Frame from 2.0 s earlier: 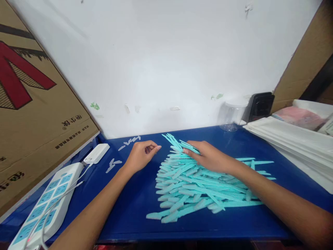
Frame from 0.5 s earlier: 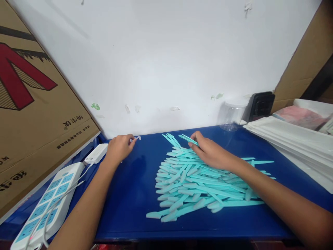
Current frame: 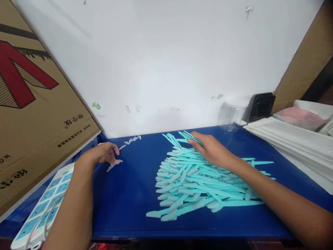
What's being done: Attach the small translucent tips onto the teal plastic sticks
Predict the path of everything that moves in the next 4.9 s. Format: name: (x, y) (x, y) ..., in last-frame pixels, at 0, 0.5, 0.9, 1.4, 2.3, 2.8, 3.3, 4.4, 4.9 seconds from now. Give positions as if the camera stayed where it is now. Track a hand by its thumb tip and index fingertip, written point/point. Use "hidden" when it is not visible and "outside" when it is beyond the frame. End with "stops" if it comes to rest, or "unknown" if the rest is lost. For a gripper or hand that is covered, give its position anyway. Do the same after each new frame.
bunch of teal plastic sticks: (193, 138) (191, 137) (189, 141) (188, 144) (189, 145) (187, 147) (191, 142) (189, 145) (189, 146)
small translucent tip: (118, 161) (132, 151) (159, 146) (165, 147) (169, 148) (171, 153) hidden hidden hidden
small translucent tip: (112, 161) (112, 161) (112, 161) (112, 161) (112, 161) (112, 161) hidden (164, 146) (165, 145)
left hand: (119, 163)/(118, 156) (137, 154)/(131, 152) (157, 150)/(158, 146) (163, 149)/(164, 148) (165, 150)/(165, 149) (166, 154)/(167, 152) unknown
right hand: (190, 141)/(192, 145) (189, 142)/(193, 147) (188, 144)/(192, 152) (185, 147)/(189, 157) (184, 148)/(189, 157) (183, 152)/(185, 155) (186, 147)/(191, 148) (183, 151)/(190, 152) (182, 154)/(192, 155)

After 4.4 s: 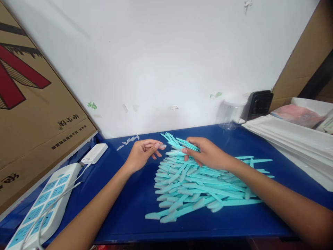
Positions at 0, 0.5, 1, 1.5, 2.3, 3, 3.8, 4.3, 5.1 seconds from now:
bunch of teal plastic sticks: (188, 145) (187, 147) (188, 149) (187, 149) (188, 149) (188, 149) (188, 151) (187, 155) (187, 151)
small translucent tip: (162, 147) (163, 145) (167, 149) (169, 151) hidden hidden hidden hidden hidden
small translucent tip: hidden hidden hidden hidden (142, 161) (140, 161) (168, 149) (173, 156) (170, 154)
left hand: (161, 145)/(163, 144) (161, 147)/(162, 143) (165, 152)/(165, 148) (166, 152)/(166, 149) (149, 156)/(145, 154) (150, 156)/(147, 156) (165, 150)/(162, 150) (171, 157)/(169, 157) (167, 155)/(167, 153)
right hand: (182, 151)/(189, 152) (181, 154)/(191, 155) (181, 157)/(190, 159) (180, 155)/(189, 163) (183, 153)/(192, 155) (181, 156)/(191, 152) (181, 157)/(191, 153) (179, 162)/(188, 157) (180, 159)/(191, 154)

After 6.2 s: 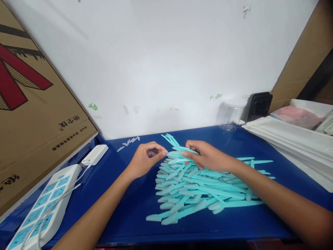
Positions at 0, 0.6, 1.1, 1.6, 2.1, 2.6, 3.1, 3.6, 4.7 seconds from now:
bunch of teal plastic sticks: (187, 151) (189, 141) (195, 137) (195, 138) (194, 137) (195, 136) hidden hidden hidden
bunch of teal plastic sticks: (172, 140) (172, 140) (172, 140) (172, 140) (172, 140) (172, 140) (164, 139) (163, 136) (181, 136)
left hand: (167, 153)/(167, 154) (163, 150)/(162, 151) (126, 143)/(126, 142) (133, 142)/(133, 139) (138, 143)/(140, 141) (140, 142)/(137, 138) (138, 145)/(136, 146) (140, 145)/(138, 146) (147, 146)/(142, 145)
right hand: (183, 156)/(193, 157) (186, 144)/(187, 156) (189, 138)/(190, 147) (190, 139)/(188, 145) (191, 139)/(187, 143) (190, 138)/(191, 144) (167, 144)/(174, 143) (168, 143)/(169, 138) (185, 142)/(189, 145)

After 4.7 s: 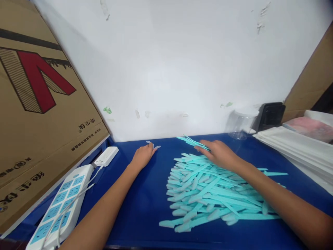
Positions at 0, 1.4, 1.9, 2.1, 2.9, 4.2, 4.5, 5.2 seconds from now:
bunch of teal plastic sticks: (194, 143) (195, 149) (195, 151) (195, 151) (195, 151) (194, 149) stops
small translucent tip: hidden hidden (169, 150) (169, 149) (170, 150) hidden hidden (177, 158)
left hand: (157, 150)/(152, 149) (168, 149)/(171, 147) (168, 148)/(170, 151) (167, 147)/(169, 148) (167, 147)/(169, 148) (168, 155)/(171, 150) (172, 155)/(174, 148) (175, 154)/(178, 156)
right hand: (197, 149)/(200, 151) (194, 154)/(196, 161) (194, 156)/(197, 164) (194, 156)/(197, 163) (194, 157)/(197, 164) (194, 153)/(196, 163) (195, 151)/(207, 164) (194, 153)/(206, 165)

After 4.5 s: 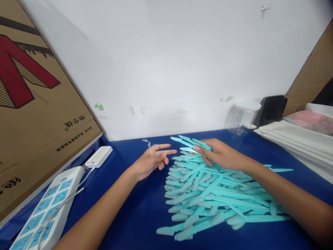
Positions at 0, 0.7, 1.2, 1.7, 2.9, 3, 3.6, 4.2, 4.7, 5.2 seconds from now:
bunch of teal plastic sticks: (194, 144) (194, 145) (194, 145) (190, 151) (195, 145) (195, 145) (192, 150) (192, 151) (191, 153) (191, 158)
small translucent tip: hidden (175, 156) (175, 151) (181, 159) hidden hidden hidden hidden hidden hidden
small translucent tip: hidden hidden (154, 170) hidden (159, 161) (160, 160) (158, 141) (166, 145) (168, 146) (175, 154)
left hand: (170, 153)/(171, 146) (173, 152)/(175, 154) (171, 152)/(172, 149) (178, 161)/(178, 157) (161, 158)/(156, 157) (162, 160)/(157, 161) (160, 142)/(161, 137) (163, 143)/(163, 145) (165, 144)/(164, 147) (174, 155)/(171, 157)
right hand: (194, 148)/(208, 162) (193, 150)/(207, 163) (193, 150)/(207, 163) (190, 156)/(198, 167) (193, 149)/(205, 162) (193, 150)/(206, 162) (192, 154)/(196, 167) (192, 155)/(201, 171) (192, 158)/(207, 174) (191, 164)/(213, 184)

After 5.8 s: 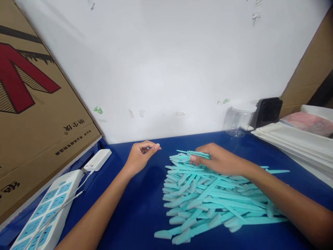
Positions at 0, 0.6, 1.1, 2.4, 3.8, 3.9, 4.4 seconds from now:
bunch of teal plastic sticks: (195, 154) (200, 148) (197, 151) (201, 144) (201, 147) stops
small translucent tip: hidden (154, 149) (154, 151) (164, 147) (177, 156) (178, 159) hidden
left hand: (159, 146)/(160, 149) (154, 151)/(155, 149) (154, 151)/(153, 152) (162, 150)/(164, 149) (169, 160)/(177, 161) (171, 163)/(179, 163) (177, 168)/(180, 165)
right hand: (192, 160)/(198, 167) (193, 153)/(202, 160) (195, 161)/(199, 164) (193, 149)/(201, 161) (190, 156)/(193, 163) (189, 158)/(192, 165) (192, 162)/(199, 166)

